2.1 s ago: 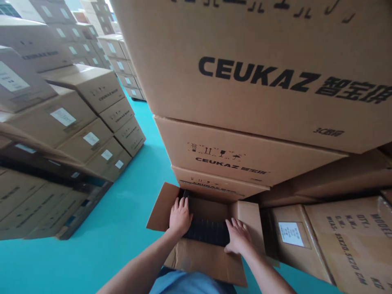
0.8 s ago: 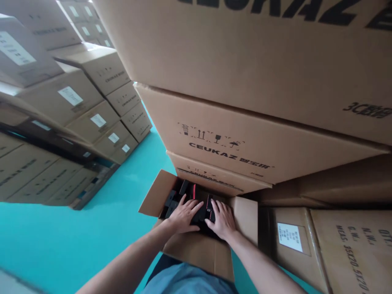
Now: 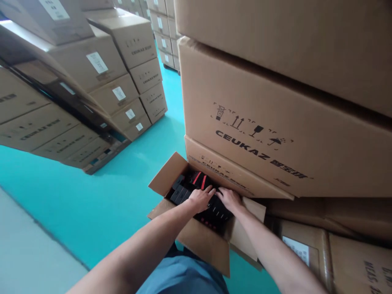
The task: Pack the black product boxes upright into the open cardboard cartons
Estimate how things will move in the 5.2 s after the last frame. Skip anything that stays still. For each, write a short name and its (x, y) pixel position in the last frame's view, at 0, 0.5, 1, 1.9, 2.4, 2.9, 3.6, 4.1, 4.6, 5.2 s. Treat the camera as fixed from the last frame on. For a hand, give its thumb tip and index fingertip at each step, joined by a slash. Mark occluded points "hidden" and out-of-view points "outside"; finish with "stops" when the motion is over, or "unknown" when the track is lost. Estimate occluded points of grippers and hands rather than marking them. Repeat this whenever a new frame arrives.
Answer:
row of black product boxes: (205, 206) (208, 208) (208, 206) (197, 203) (197, 199) (195, 199) (195, 199) (195, 201) (204, 199) (197, 193)
small bunch of black and red product boxes: hidden hidden hidden hidden hidden hidden hidden (212, 200) (230, 220) (215, 203)
left hand: (206, 209)/(216, 189) (206, 208)/(213, 190) (214, 191)/(213, 187) (184, 183)/(194, 180) (186, 185)/(193, 179) (189, 180)/(192, 178) (185, 175)/(193, 172) (209, 196)/(223, 185) (165, 201)/(190, 200) (188, 188)/(196, 176)
right hand: (217, 192)/(216, 190) (235, 209)/(225, 202) (232, 201)/(229, 192) (207, 192)/(215, 186) (176, 204)/(187, 187) (193, 185)/(195, 176) (199, 187)/(200, 178) (206, 210)/(216, 193) (228, 217)/(227, 214) (215, 197)/(225, 193)

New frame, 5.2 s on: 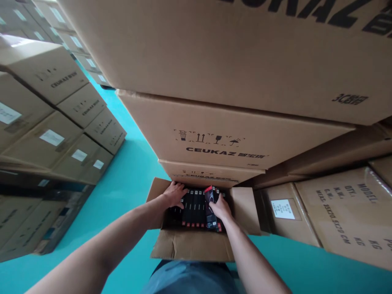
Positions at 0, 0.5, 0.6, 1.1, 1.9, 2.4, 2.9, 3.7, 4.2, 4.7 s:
row of black product boxes: (194, 208) (195, 206) (195, 204) (197, 205) (205, 202) stops
small bunch of black and red product boxes: (213, 207) (213, 207) (214, 204) (224, 207) stops
small bunch of black and red product boxes: hidden hidden hidden hidden (180, 202) (179, 204) (185, 206) (192, 204) (183, 203) (181, 201)
left hand: (183, 208)/(186, 192) (185, 202)/(193, 187) (182, 205)/(190, 187) (177, 192)/(179, 191) (178, 188)/(182, 182) (176, 190)/(179, 186) (182, 195)/(182, 192) (182, 193)/(190, 200) (173, 196)/(173, 189) (187, 209)/(185, 198)
right hand: (211, 202)/(218, 193) (211, 200)/(219, 193) (211, 202)/(220, 193) (205, 204)/(212, 186) (182, 205)/(187, 195) (177, 204)/(190, 193) (185, 200)/(192, 192) (195, 198)/(197, 193) (181, 199)/(187, 194) (205, 205)/(211, 193)

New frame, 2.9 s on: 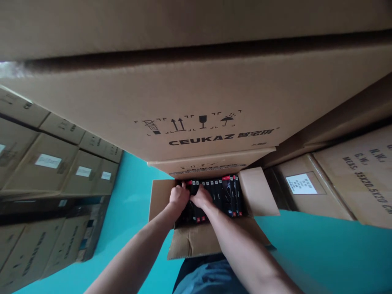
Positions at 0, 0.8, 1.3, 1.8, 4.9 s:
left hand: (187, 193)/(186, 189) (188, 190)/(197, 195) (176, 196)/(176, 189) (196, 205)/(191, 195) (194, 203)/(188, 196)
right hand: (191, 198)/(197, 187) (201, 194)/(202, 187) (187, 197)/(192, 189) (213, 199)/(217, 184) (249, 208)/(249, 195)

